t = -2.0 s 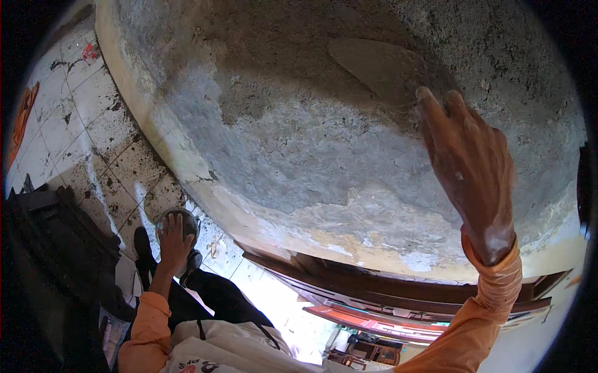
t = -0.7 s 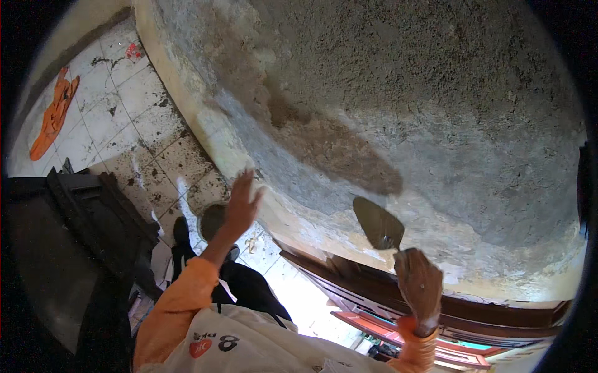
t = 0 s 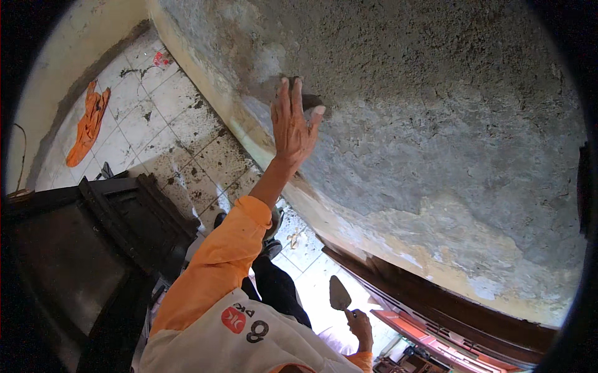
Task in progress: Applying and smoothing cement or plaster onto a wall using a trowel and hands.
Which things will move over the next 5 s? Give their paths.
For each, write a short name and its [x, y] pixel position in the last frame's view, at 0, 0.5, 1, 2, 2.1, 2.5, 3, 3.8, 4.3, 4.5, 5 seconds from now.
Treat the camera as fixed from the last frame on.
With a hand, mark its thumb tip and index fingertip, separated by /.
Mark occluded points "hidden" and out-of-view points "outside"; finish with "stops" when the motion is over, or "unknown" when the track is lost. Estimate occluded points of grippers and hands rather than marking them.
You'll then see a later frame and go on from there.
pointed metal trowel with wooden handle: [340, 297] [336, 276] [319, 270] [252, 232] [251, 231] [259, 229] [279, 205] [306, 170] [321, 128] [322, 119] [329, 111]
left hand: [323, 109]/[297, 79] [318, 106]/[299, 79] [278, 144]/[255, 123] [250, 241]/[241, 237] [248, 242]/[239, 238] [242, 241]/[233, 236] [255, 236]/[249, 230] [250, 194]/[247, 184] [289, 116]/[283, 98] [296, 102]/[292, 88] [307, 91]/[297, 81]
right hand: [347, 311]/[351, 317] [346, 292]/[350, 297] [325, 288]/[330, 283] [264, 239]/[263, 233] [263, 238]/[262, 234] [273, 235]/[274, 239] [286, 225]/[284, 221] [303, 196]/[305, 195] [336, 157]/[326, 158] [340, 150]/[328, 152] [346, 148]/[336, 143]

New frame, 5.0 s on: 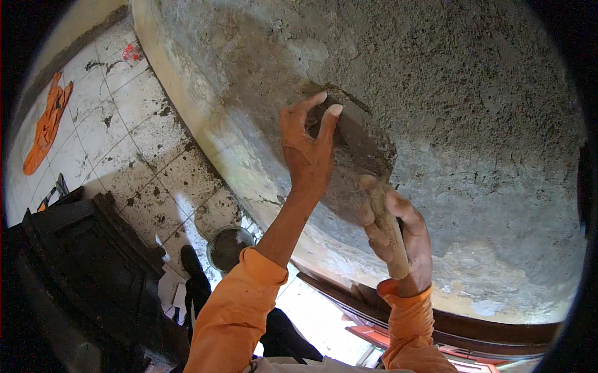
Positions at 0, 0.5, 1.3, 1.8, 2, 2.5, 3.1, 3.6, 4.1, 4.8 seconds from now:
pointed metal trowel with wooden handle: [368, 145] [374, 141] [379, 154] [371, 143] [376, 139] [391, 170] [359, 151] [358, 129] [359, 124] [346, 167]
left hand: [338, 112]/[322, 97] [340, 116]/[329, 107] [354, 157]/[344, 130] [346, 140]/[341, 110] [352, 141]/[344, 110] [368, 173]/[368, 133] [336, 161]/[331, 120] [338, 147]/[330, 102] [340, 147]/[336, 98] [329, 178]/[322, 135]
right hand: [394, 197]/[369, 184] [400, 224]/[405, 190] [397, 238]/[403, 208] [386, 227]/[391, 193] [391, 225]/[398, 193] [389, 247]/[400, 220] [361, 223]/[369, 195] [366, 216]/[373, 185] [370, 216]/[377, 184] [358, 232]/[362, 204]

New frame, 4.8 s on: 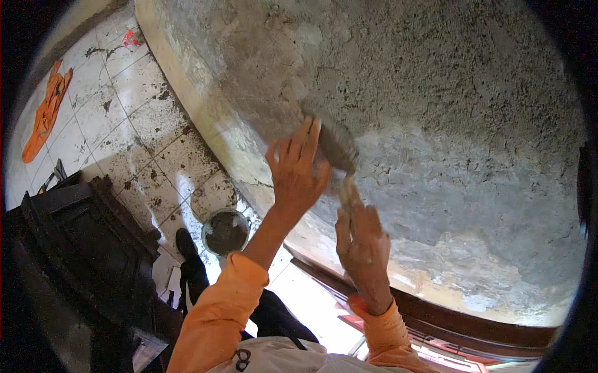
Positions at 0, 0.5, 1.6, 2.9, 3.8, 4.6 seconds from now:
pointed metal trowel with wooden handle: [341, 149] [358, 117] [363, 143] [333, 193] [340, 113] [379, 133]
left hand: [324, 160]/[318, 117] [338, 130]/[334, 83] [342, 157]/[344, 110] [319, 126]/[324, 86] [230, 214]/[223, 206] [216, 236]/[210, 230]
right hand: [351, 215]/[356, 186] [360, 203]/[368, 172] [362, 215]/[374, 189] [342, 250]/[350, 230] [327, 195]/[342, 171] [349, 206]/[367, 185]

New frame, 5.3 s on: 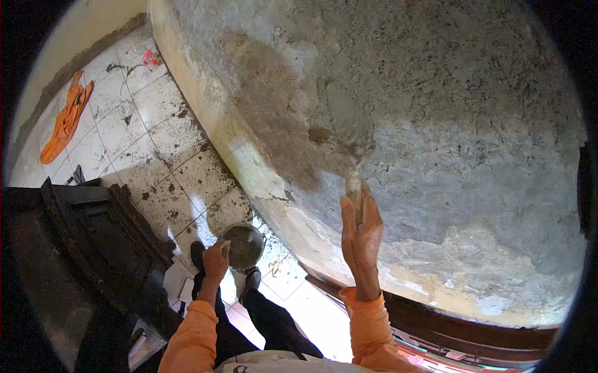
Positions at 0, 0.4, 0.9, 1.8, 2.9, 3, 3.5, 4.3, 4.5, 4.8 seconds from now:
pointed metal trowel with wooden handle: [351, 126] [382, 142] [343, 171] [295, 285] [304, 289] [305, 289] [307, 286] [299, 287] [293, 289] [278, 293]
left hand: [227, 245]/[225, 242] [231, 245]/[222, 237] [226, 248]/[224, 242] [409, 202]/[405, 157] [514, 93]/[512, 36] [515, 86]/[507, 29] [513, 96]/[508, 35] [508, 70]/[502, 10] [503, 72]/[498, 10] [328, 123]/[285, 70]
right hand: [345, 207]/[355, 188] [362, 220]/[377, 198] [337, 234]/[347, 216] [295, 299]/[296, 301] [304, 309]/[305, 312] [304, 310]/[307, 313] [304, 309]/[308, 308] [297, 309]/[299, 310] [292, 310]/[294, 312] [288, 302]/[290, 300]

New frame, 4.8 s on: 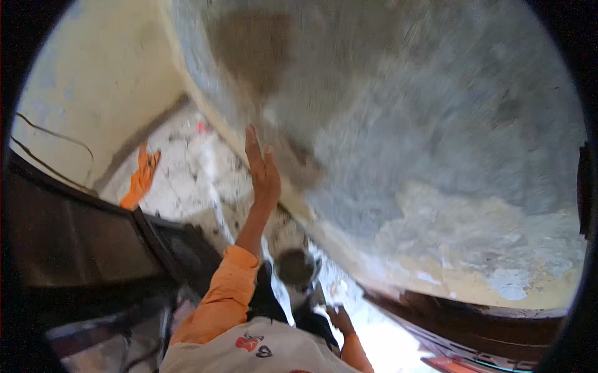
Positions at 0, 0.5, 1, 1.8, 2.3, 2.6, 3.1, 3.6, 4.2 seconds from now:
pointed metal trowel with wooden handle: [320, 298] [308, 272] [298, 275] [303, 279] [312, 267] [311, 211] [333, 77] [339, 59] [347, 65]
left hand: [268, 146]/[250, 126] [280, 284]/[274, 283] [284, 287]/[277, 286] [277, 289]/[271, 287] [274, 267]/[267, 260] [271, 213]/[264, 200] [282, 65]/[274, 41] [313, 47]/[315, 18] [317, 73]/[327, 25]
right hand: [328, 306]/[333, 306] [321, 276]/[324, 273] [307, 277]/[310, 271] [319, 279]/[319, 282] [328, 288]/[328, 275] [325, 256]/[332, 238] [336, 143]/[330, 140] [345, 114]/[326, 124] [360, 134]/[330, 137]

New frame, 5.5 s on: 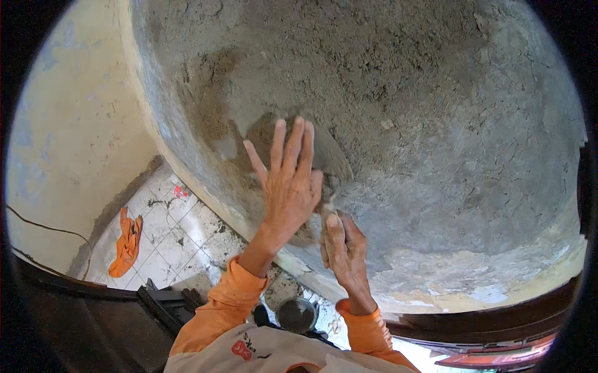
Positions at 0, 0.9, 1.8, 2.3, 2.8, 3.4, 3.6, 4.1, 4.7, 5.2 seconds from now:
pointed metal trowel with wooden handle: [332, 163] [332, 162] [327, 169] [359, 184] [330, 159] [348, 191] [332, 161] [347, 192] [341, 164] [343, 193]
left hand: [308, 171]/[311, 125] [311, 170]/[314, 125] [308, 183]/[308, 136] [334, 195]/[347, 153] [307, 171]/[312, 125] [324, 205]/[330, 159] [309, 175]/[310, 130] [318, 203]/[324, 160] [320, 183]/[321, 133] [324, 206]/[319, 160]
right hand: [332, 217]/[322, 216] [335, 217]/[321, 222] [334, 223]/[322, 228] [355, 240]/[339, 240] [336, 215]/[324, 219] [349, 246]/[337, 245] [334, 217]/[323, 224] [347, 244]/[337, 244] [344, 229]/[334, 234] [342, 241]/[333, 246]

